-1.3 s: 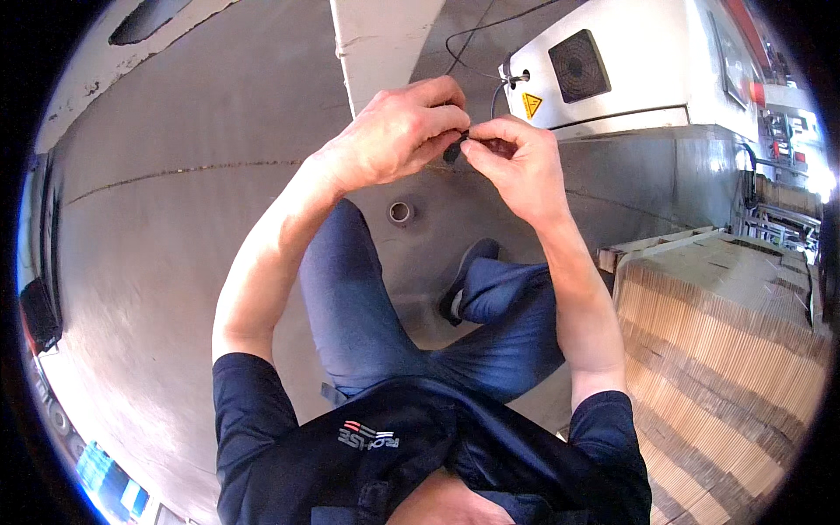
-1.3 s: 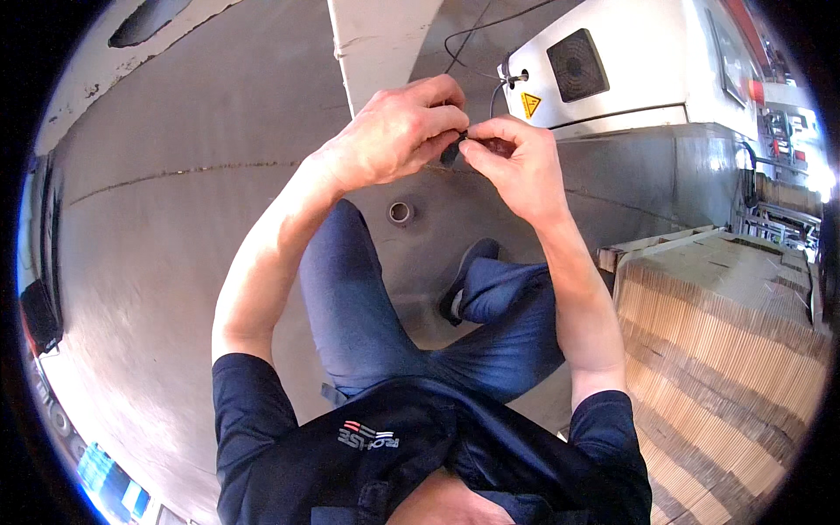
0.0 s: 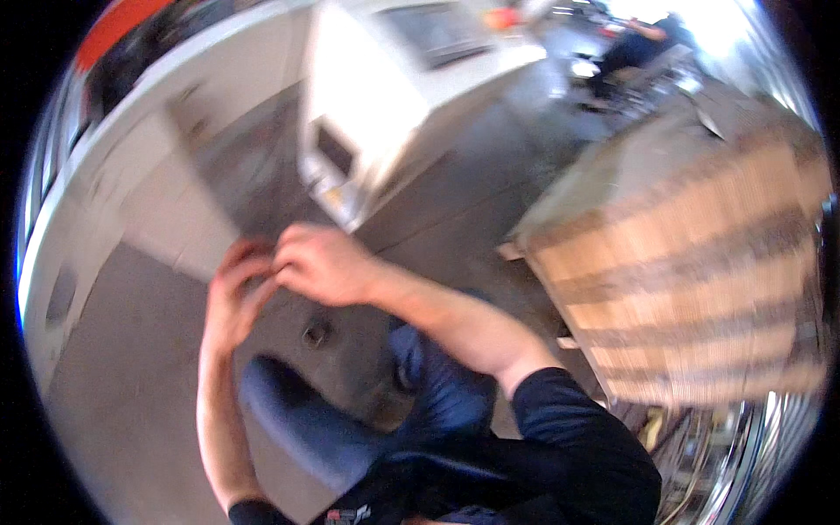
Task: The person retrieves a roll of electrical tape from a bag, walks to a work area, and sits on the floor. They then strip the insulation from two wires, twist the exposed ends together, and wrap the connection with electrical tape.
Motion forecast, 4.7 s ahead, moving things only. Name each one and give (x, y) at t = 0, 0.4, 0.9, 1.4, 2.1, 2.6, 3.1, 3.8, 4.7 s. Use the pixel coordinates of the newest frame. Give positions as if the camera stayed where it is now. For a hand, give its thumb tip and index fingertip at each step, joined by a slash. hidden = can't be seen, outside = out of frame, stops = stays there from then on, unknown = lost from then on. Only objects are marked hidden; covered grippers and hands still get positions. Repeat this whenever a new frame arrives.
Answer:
black electrical cable: hidden (274, 274) (287, 275) (287, 272) (282, 257) (284, 249) (282, 254) (277, 269) (275, 281)
dark-handled cutting pliers: hidden (304, 262) (311, 266) (311, 264) (302, 258) (314, 256) (315, 271) (316, 276) (308, 283)
left hand: (276, 283)/(274, 266) (277, 281)/(274, 266) (282, 287)/(278, 273) (278, 282)/(276, 272) (282, 265)/(278, 254) (282, 251)/(277, 240) (282, 257)/(274, 247) (286, 273)/(273, 265) (292, 285)/(274, 277)
right hand: (283, 278)/(285, 268) (294, 275)/(295, 265) (301, 276)/(295, 269) (303, 270)/(296, 261) (297, 267)/(298, 257) (294, 242)/(299, 258) (291, 256)/(283, 252) (296, 265)/(290, 263) (290, 268)/(286, 261)

